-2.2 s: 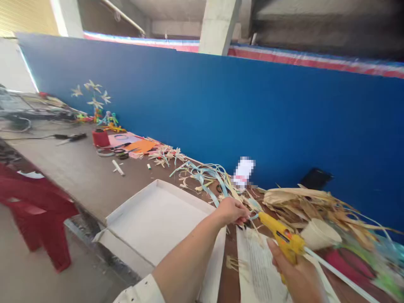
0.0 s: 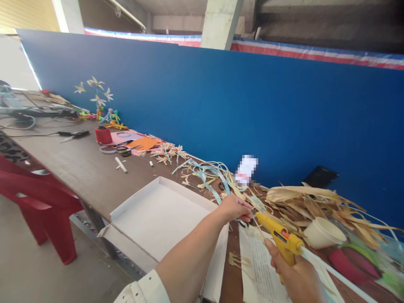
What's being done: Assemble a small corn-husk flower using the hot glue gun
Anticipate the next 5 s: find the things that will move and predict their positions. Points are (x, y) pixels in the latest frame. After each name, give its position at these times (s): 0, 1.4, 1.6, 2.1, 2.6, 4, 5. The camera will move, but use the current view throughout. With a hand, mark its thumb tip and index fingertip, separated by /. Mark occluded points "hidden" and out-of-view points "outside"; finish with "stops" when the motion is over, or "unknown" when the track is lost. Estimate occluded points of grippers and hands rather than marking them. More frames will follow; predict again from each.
yellow hot glue gun: (282, 237) (286, 238) (282, 237) (281, 237) (289, 236) hidden (308, 263)
right hand: (269, 238)/(271, 250) (273, 238)/(275, 253) (269, 239)/(273, 256) (268, 240)/(271, 256) (273, 238)/(277, 259) (279, 224)/(277, 221) (256, 205)/(256, 207)

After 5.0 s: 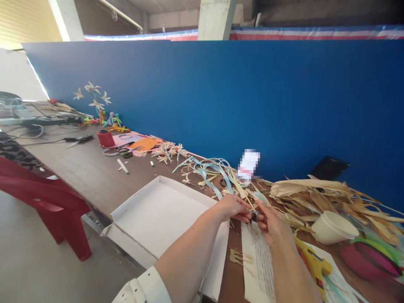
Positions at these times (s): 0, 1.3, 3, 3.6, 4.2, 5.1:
thin flower stem stick: (256, 213) (256, 213) (252, 204) (250, 203) (252, 206) (251, 206)
small corn-husk strip: hidden hidden hidden (225, 187) (246, 202) (248, 205)
left hand: (253, 212)/(253, 209) (223, 180)/(225, 183) unknown

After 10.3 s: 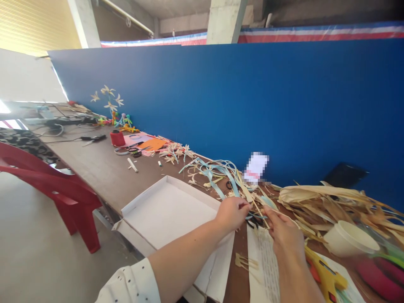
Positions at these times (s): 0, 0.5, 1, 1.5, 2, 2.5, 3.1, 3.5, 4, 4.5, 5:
thin flower stem stick: (261, 215) (258, 215) (257, 215) (257, 214) (259, 215) (257, 214) (256, 212) (255, 211) (254, 210) (253, 210) (256, 213)
small corn-husk strip: (252, 204) (257, 213) (255, 214) (255, 213) (258, 214) (256, 212) (255, 210) (254, 209) (252, 208) (252, 209) (255, 211)
left hand: (251, 206)/(251, 210) (259, 214)/(256, 217) (255, 217)/(255, 216) (255, 215)/(255, 213) (259, 220)/(254, 216) (251, 217)/(251, 214) (250, 215)/(249, 211) (252, 210)/(250, 209) (254, 211)/(251, 212) (252, 212)/(250, 213) (256, 212)/(255, 213)
right hand: (265, 207)/(265, 208) (262, 207)/(260, 208) (260, 207)/(259, 208) (262, 208)/(261, 208) (263, 209)/(262, 209) (261, 208)/(259, 210) (256, 205)/(258, 203) (257, 207)/(261, 203) (254, 207)/(256, 205) (254, 206)/(255, 207) (256, 206)/(257, 208)

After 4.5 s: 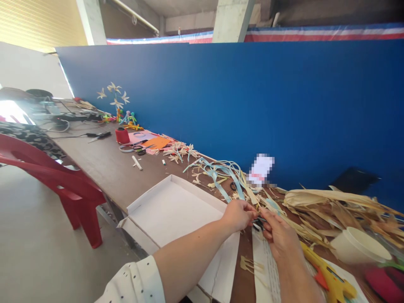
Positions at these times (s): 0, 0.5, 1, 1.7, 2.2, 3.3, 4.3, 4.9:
small corn-husk strip: (258, 211) (261, 214) (256, 208) (260, 210) (258, 209) (265, 213) (264, 211) (265, 208)
left hand: (257, 215)/(256, 215) (262, 215)/(261, 216) (256, 211)/(255, 213) (263, 215)/(258, 215) (261, 212)/(256, 214) (269, 223)/(262, 218) (259, 217)/(260, 221) (257, 215)/(258, 218)
right hand: (260, 209)/(261, 210) (263, 209)/(263, 211) (265, 208)/(265, 210) (268, 210)/(266, 207) (262, 211)/(261, 207) (266, 209)/(266, 208) (267, 209)/(268, 209) (272, 206)/(267, 207)

